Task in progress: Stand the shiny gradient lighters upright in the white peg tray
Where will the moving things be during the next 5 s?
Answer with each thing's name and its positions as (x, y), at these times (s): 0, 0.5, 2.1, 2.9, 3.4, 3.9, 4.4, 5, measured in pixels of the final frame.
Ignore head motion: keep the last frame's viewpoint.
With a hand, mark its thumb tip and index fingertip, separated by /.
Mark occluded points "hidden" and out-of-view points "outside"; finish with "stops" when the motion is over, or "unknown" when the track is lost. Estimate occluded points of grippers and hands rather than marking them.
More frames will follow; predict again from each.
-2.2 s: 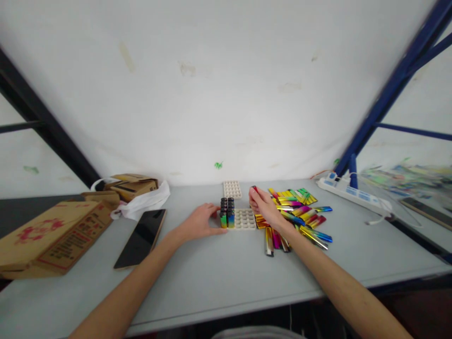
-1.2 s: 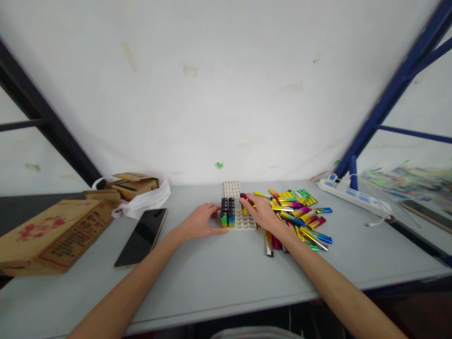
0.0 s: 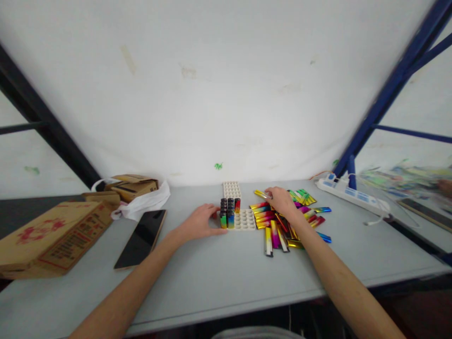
gold and silver lighter: (261, 194) (261, 186) (250, 199) (237, 209) stops
red and gold lighter: hidden hidden hidden hidden (268, 200) (257, 191) (254, 196) (253, 200)
right hand: (267, 197)/(265, 194) (262, 182)/(263, 187) (250, 190)/(243, 198) (234, 209)/(241, 210) (260, 202)/(260, 198) (259, 193)/(258, 194) (254, 187)/(252, 193) (247, 199)/(253, 208)

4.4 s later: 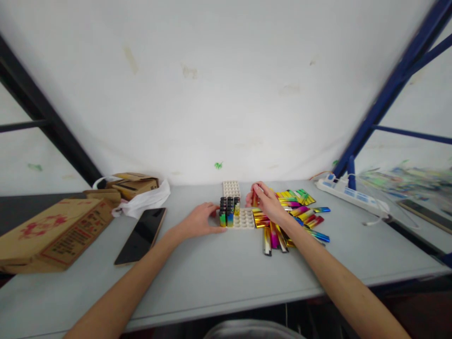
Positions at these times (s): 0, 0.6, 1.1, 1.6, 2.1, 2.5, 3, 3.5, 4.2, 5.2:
red and gold lighter: (254, 196) (253, 200) (253, 201) (252, 197) (240, 209) stops
blue and gold lighter: hidden hidden hidden hidden hidden hidden (265, 208) (268, 205) (258, 197) (256, 201)
right hand: (253, 186)/(252, 193) (246, 198)/(253, 208) (244, 198)/(253, 208) (244, 194)/(249, 204) (238, 208)/(243, 213) (238, 213)/(246, 217) (264, 213)/(261, 212) (264, 208)/(261, 208) (255, 188)/(252, 196) (247, 198)/(255, 208)

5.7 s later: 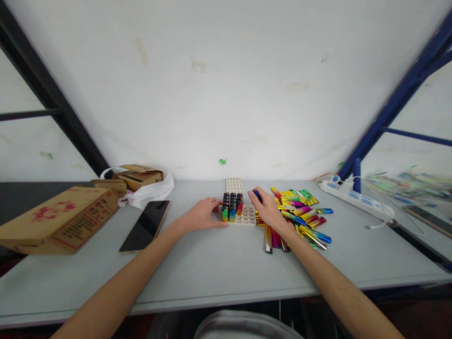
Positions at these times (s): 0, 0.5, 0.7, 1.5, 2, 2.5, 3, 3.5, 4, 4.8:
blue and gold lighter: (258, 197) (242, 209) stops
magenta and gold lighter: (276, 237) (276, 237) (276, 237) (276, 237) (276, 237) (273, 231) (262, 194) (259, 191) (258, 193) (261, 196)
gold and silver lighter: (268, 239) (268, 239) (268, 239) (268, 239) (268, 239) (265, 241) (251, 239) stops
right hand: (249, 192)/(253, 202) (240, 208)/(248, 214) (240, 210)/(247, 213) (242, 207)/(249, 212) (266, 213)/(266, 213) (274, 230)/(269, 220) (265, 197)/(264, 199) (259, 192)/(261, 192) (254, 192)/(252, 195) (254, 194)/(261, 204)

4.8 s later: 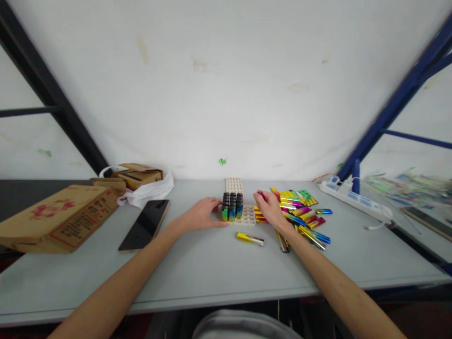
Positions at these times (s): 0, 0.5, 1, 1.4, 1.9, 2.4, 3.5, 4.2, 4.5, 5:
magenta and gold lighter: (261, 196) (259, 199) (250, 204) (241, 212) stops
gold and silver lighter: (250, 239) (250, 239) (250, 239) (250, 239) (250, 239) (248, 228) (260, 193) stops
right hand: (254, 194)/(260, 204) (252, 197)/(258, 206) (244, 201)/(252, 209) (239, 213)/(249, 220) (240, 231)/(249, 231) (245, 233)/(248, 229) (255, 188)/(259, 201) (250, 195)/(258, 207) (250, 195)/(261, 206) (251, 191)/(255, 200)

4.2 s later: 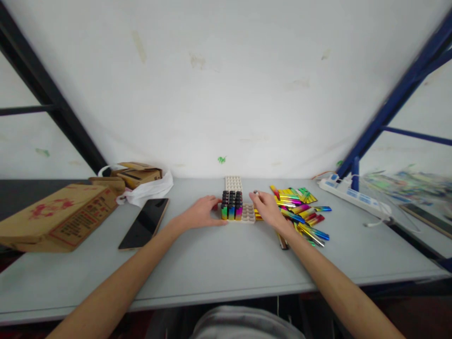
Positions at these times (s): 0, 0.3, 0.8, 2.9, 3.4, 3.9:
gold and silver lighter: (256, 195) (256, 195) (257, 192) (241, 200) stops

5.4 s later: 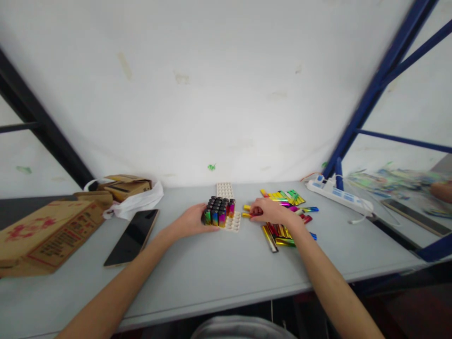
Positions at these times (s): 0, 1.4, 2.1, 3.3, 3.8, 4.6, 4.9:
magenta and gold lighter: (251, 215) (252, 200) (251, 198) (233, 213) stops
green and gold lighter: hidden hidden hidden hidden hidden (272, 196) (265, 186)
right hand: (250, 217)/(251, 216) (249, 190)/(254, 205) (249, 186)/(246, 202) (229, 211)/(235, 212) (229, 213)/(233, 210) (276, 199)/(272, 198) (264, 188)/(261, 182)

